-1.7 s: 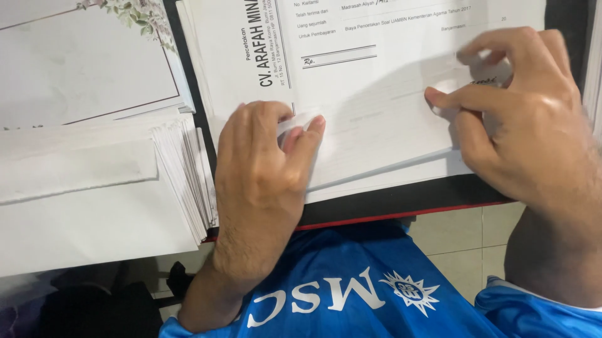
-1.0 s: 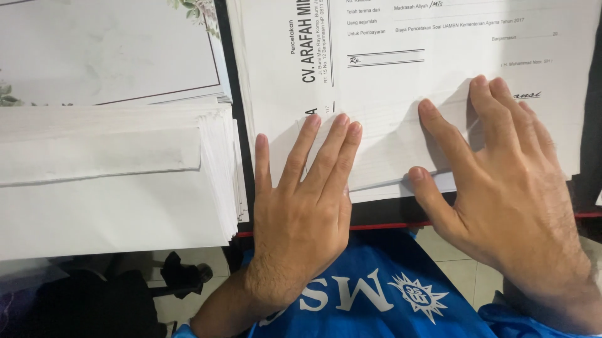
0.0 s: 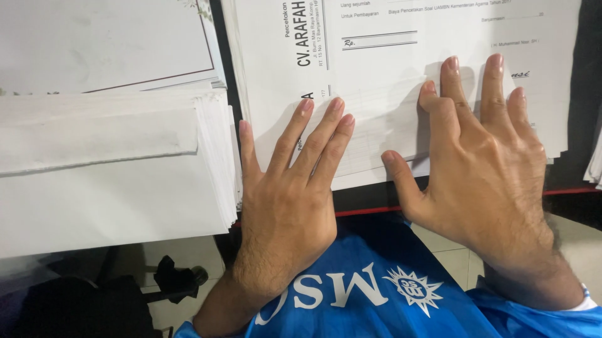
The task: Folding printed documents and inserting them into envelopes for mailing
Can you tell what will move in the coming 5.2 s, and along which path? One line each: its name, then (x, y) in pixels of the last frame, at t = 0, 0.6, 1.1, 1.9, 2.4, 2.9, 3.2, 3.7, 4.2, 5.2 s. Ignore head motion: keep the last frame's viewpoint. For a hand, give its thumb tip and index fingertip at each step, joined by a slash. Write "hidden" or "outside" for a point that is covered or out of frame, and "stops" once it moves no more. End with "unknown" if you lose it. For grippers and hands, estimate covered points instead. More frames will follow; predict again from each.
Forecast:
folded white printed sheet: (409, 122) (413, 124) (418, 120) (410, 128) (420, 116) (419, 118) (417, 118) (421, 111) (410, 120) (401, 139)
left hand: (317, 174)/(351, 116) (322, 165)/(353, 115) (325, 163)/(354, 115) (324, 168)/(354, 116) (316, 178)/(352, 116) (310, 178)/(353, 118) (310, 178)/(353, 116) (322, 159)/(352, 116) (310, 173)/(354, 116) (405, 236)/(381, 144)
right hand: (385, 156)/(431, 90) (453, 136)/(487, 59) (435, 146)/(484, 82) (532, 128)/(482, 94) (336, 215)/(336, 164) (450, 173)/(455, 143) (470, 152)/(484, 131) (364, 155)/(350, 91) (476, 122)/(479, 56) (504, 120)/(500, 58)

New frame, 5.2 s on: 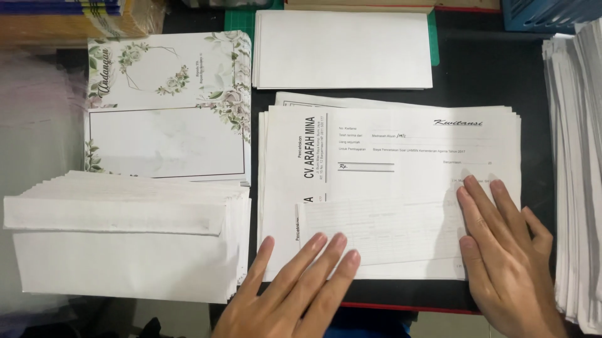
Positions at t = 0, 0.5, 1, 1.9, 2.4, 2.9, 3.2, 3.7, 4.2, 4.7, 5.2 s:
folded white printed sheet: (386, 240) (388, 233) (396, 231) (385, 223) (379, 218) (387, 210) (403, 213) (398, 208) (466, 178) (414, 193) (410, 177)
white envelope with blue-patterned flap strip: (343, 50) (351, 46) (387, 60) (405, 306) (377, 326) (367, 331) (375, 311) (376, 310) (371, 310) (361, 306) (364, 306)
left hand: (364, 328)/(353, 250) (343, 113)/(359, 57) (326, 68)/(358, 76) (399, 291)/(422, 214) (364, 282)/(428, 250) (381, 248)/(382, 273) (392, 240)/(397, 254) (412, 261)/(402, 255) (410, 289)/(394, 260) (400, 296)/(394, 262) (398, 297)/(393, 261)
right hand: (467, 239)/(461, 190) (436, 261)/(456, 203) (427, 273)/(450, 221) (545, 290)/(549, 213) (438, 268)/(436, 215) (429, 274)/(432, 214) (435, 272)/(432, 219) (452, 250)/(442, 224) (556, 232)/(553, 214) (418, 259)/(441, 212) (400, 237)/(451, 163)

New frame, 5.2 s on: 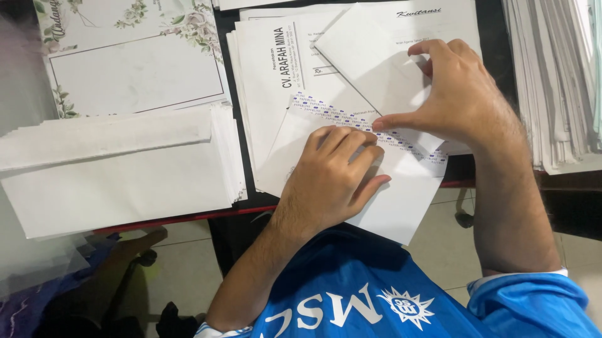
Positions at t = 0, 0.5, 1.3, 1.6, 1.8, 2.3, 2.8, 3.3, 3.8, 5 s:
folded white printed sheet: (381, 73) (403, 61) (396, 108) (420, 105) (428, 88) (408, 120) (366, 122) (378, 119) (384, 111) (390, 121)
white envelope with blue-patterned flap strip: (356, 176) (357, 175) (352, 175) (350, 176) (348, 175) (346, 176) (342, 173) (345, 171) stops
left hand: (387, 180)/(378, 150) (388, 177)/(374, 151) (389, 173)/(381, 146) (390, 177)/(386, 152) (384, 176)/(386, 156) (381, 181)/(383, 176) (385, 161)/(380, 175) (406, 167)/(381, 170) (407, 168)/(380, 171) (389, 150)/(382, 167)
right hand: (381, 131)/(415, 52) (440, 70)/(438, 45) (415, 161)/(412, 83) (455, 158)/(431, 87) (469, 125)/(450, 90) (445, 130)/(431, 108) (393, 128)/(386, 105) (409, 118)/(409, 106) (423, 111)/(424, 97) (424, 121)/(421, 113)

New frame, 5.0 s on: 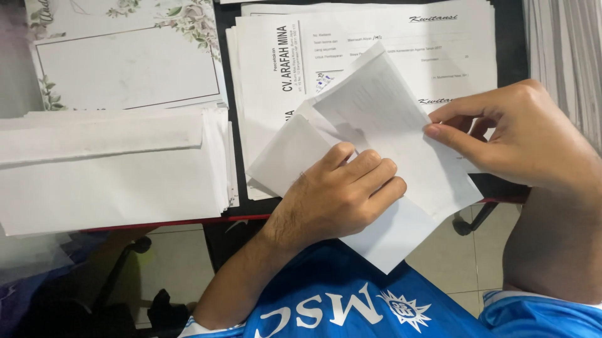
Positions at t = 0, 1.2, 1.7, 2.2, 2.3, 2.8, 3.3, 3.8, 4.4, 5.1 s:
folded white printed sheet: (395, 133) (385, 143) (379, 149) (380, 147) (380, 147) (400, 98) (400, 108) (402, 109) (382, 103) hidden
white envelope with blue-patterned flap strip: (346, 188) (358, 181) (357, 186) (364, 186) (363, 188) (362, 120) (344, 124) (345, 133) (323, 125) (233, 139)
left hand: (392, 168)/(383, 185) (407, 175)/(394, 193) (404, 183)/(398, 183) (412, 191)/(398, 191) (407, 186)/(402, 190) (375, 167)/(326, 132) (313, 145)/(299, 98) (316, 144)/(305, 96) (309, 152)/(272, 104) (233, 226)/(153, 185)
right hand: (431, 136)/(428, 126) (403, 145)/(405, 142) (394, 167)/(377, 165) (393, 173)/(385, 182) (394, 172)/(381, 176) (406, 137)/(403, 133) (402, 146)/(400, 147) (395, 153)/(377, 153) (413, 156)/(428, 93) (346, 146)/(338, 108)

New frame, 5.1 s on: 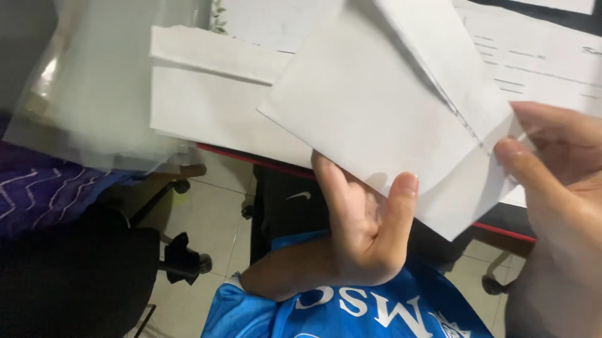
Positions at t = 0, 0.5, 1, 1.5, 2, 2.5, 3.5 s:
white envelope with blue-patterned flap strip: (390, 103) (279, 96) (252, 100) (257, 97) (251, 93) (227, 93) (227, 93)
left hand: (406, 177)/(339, 115) (266, 166)/(145, 57) (228, 158)/(243, 29) (222, 159)/(255, 36) (225, 155)/(258, 35) (260, 167)/(245, 30) (250, 79)/(220, 61)
right hand: (500, 146)/(505, 106) (328, 78)/(314, 50) (277, 173)/(273, 48) (304, 181)/(274, 61) (282, 179)/(258, 57) (254, 159)/(237, 70) (265, 165)/(241, 76)

